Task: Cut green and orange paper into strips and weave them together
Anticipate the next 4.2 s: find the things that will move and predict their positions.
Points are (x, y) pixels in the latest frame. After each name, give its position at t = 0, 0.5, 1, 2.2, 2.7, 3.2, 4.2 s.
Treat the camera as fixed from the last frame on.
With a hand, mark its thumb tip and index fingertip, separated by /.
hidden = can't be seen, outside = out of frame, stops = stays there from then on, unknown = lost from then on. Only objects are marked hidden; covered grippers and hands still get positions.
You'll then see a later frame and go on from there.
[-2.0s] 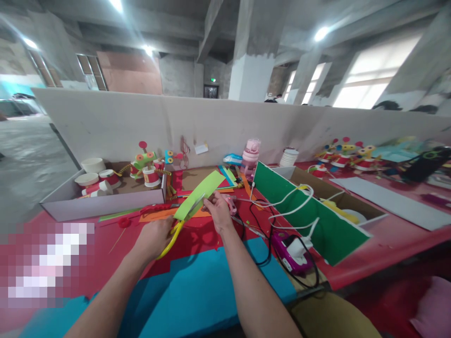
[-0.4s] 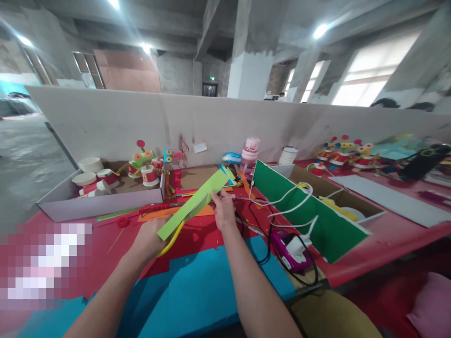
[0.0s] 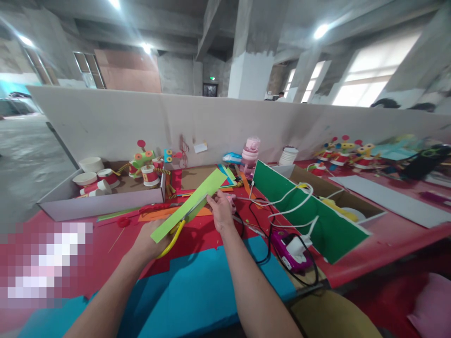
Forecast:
light green paper strip: (193, 202) (190, 204) (192, 204) (193, 205) (189, 208) stops

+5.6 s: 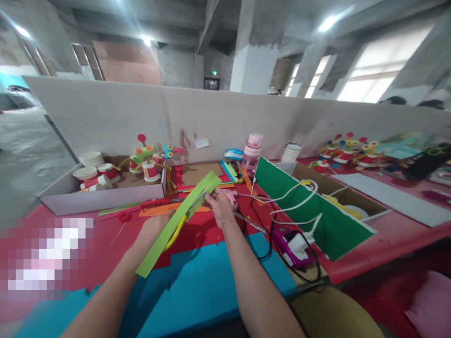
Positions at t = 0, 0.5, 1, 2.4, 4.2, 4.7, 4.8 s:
yellow-handled scissors: hidden (184, 221) (184, 220) (185, 220) (186, 219) (157, 221) (152, 225)
light green paper strip: (187, 208) (190, 208) (194, 206) (195, 207) (198, 206) (210, 207) (211, 206)
right hand: (203, 194)/(205, 188) (209, 190)/(210, 185) (202, 194)/(203, 186) (204, 194)/(206, 185) (204, 192)/(204, 193) (226, 186)/(225, 187) (226, 184)/(225, 184)

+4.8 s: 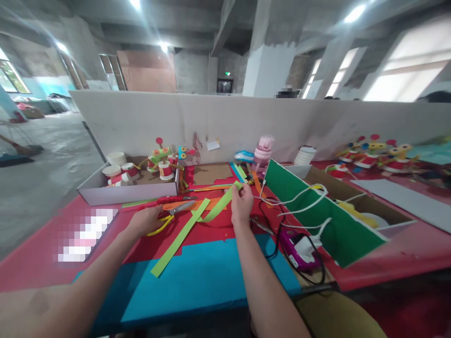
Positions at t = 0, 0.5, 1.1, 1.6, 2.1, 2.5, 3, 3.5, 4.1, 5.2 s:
yellow-handled scissors: (168, 217) (161, 223) stops
light green paper strip: (220, 205) (233, 198) (213, 199) (191, 216) (196, 231) (192, 227) (193, 229) (191, 231) stops
light green paper strip: (181, 237) (186, 231) (175, 202) (173, 210) stops
left hand: (170, 218)/(161, 217) (186, 232)/(181, 227) (176, 196)/(179, 192) (179, 220)/(183, 215) (188, 236)/(190, 240) (187, 229)/(188, 231) (189, 231)/(188, 237) (189, 233)/(188, 238) (182, 229)/(179, 234) (182, 235)/(182, 231)
right hand: (235, 184)/(234, 185) (245, 179)/(245, 179) (225, 172)/(228, 173) (221, 199)/(223, 200) (206, 219)/(204, 218) (196, 231)/(194, 227) (195, 234)/(197, 233) (193, 235)/(194, 234) (194, 228)/(199, 230) (196, 233)/(198, 231)

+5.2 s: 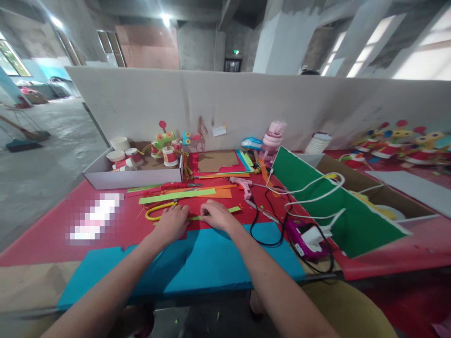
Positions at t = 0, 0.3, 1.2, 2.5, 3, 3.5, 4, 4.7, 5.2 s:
light green paper strip: (195, 218) (197, 217) (203, 217) (207, 215) (213, 214) stops
left hand: (187, 220)/(187, 216) (188, 219)/(189, 223) (195, 217)/(196, 221) (195, 214)/(193, 218) (191, 217)/(209, 213) (191, 217)/(208, 214) (191, 217)/(208, 214) (188, 220)/(209, 213) (192, 221)/(209, 214)
right hand: (200, 219)/(203, 217) (201, 218)/(203, 218) (221, 213)/(220, 214) (226, 207)/(232, 210) (229, 206)/(233, 210) (233, 204)/(238, 207) (233, 203)/(234, 206) (231, 209)/(234, 209) (225, 212)/(224, 204)

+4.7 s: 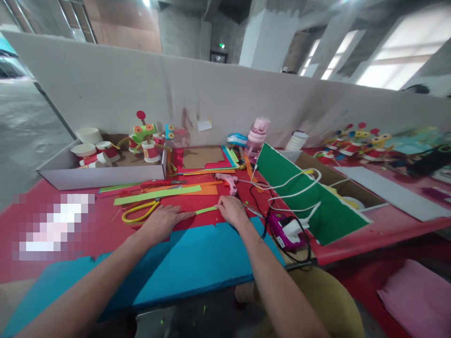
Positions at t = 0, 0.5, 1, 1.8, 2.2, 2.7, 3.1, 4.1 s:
light green paper strip: (198, 212) (198, 211) (197, 213) (168, 218) (163, 222) stops
left hand: (171, 220)/(195, 212) (175, 221)/(195, 212) (177, 219)/(195, 213) (154, 219)/(158, 221) (152, 224)/(156, 226) (148, 222)/(150, 227) (149, 220)/(146, 225) (145, 226)/(144, 230)
right hand: (217, 206)/(220, 207) (211, 210)/(209, 202) (201, 230)/(201, 210) (176, 230)/(176, 213) (167, 228)/(165, 224) (170, 222)/(172, 223) (171, 218)/(174, 220) (170, 223)/(171, 218)

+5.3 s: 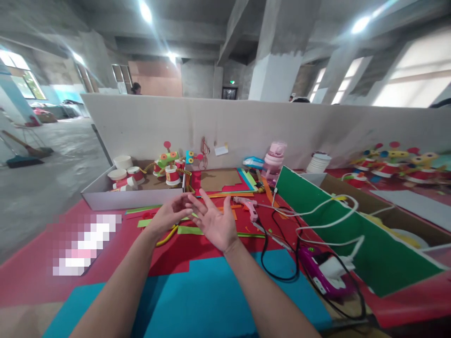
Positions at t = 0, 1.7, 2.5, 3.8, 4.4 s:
left hand: (192, 209)/(193, 199) (184, 198)/(187, 197) (179, 201)/(200, 203) (188, 201)/(193, 186) (202, 227)/(205, 228)
right hand: (223, 198)/(200, 189) (196, 224)/(197, 195) (199, 223)/(202, 195) (214, 205)/(207, 200) (211, 213)/(186, 207)

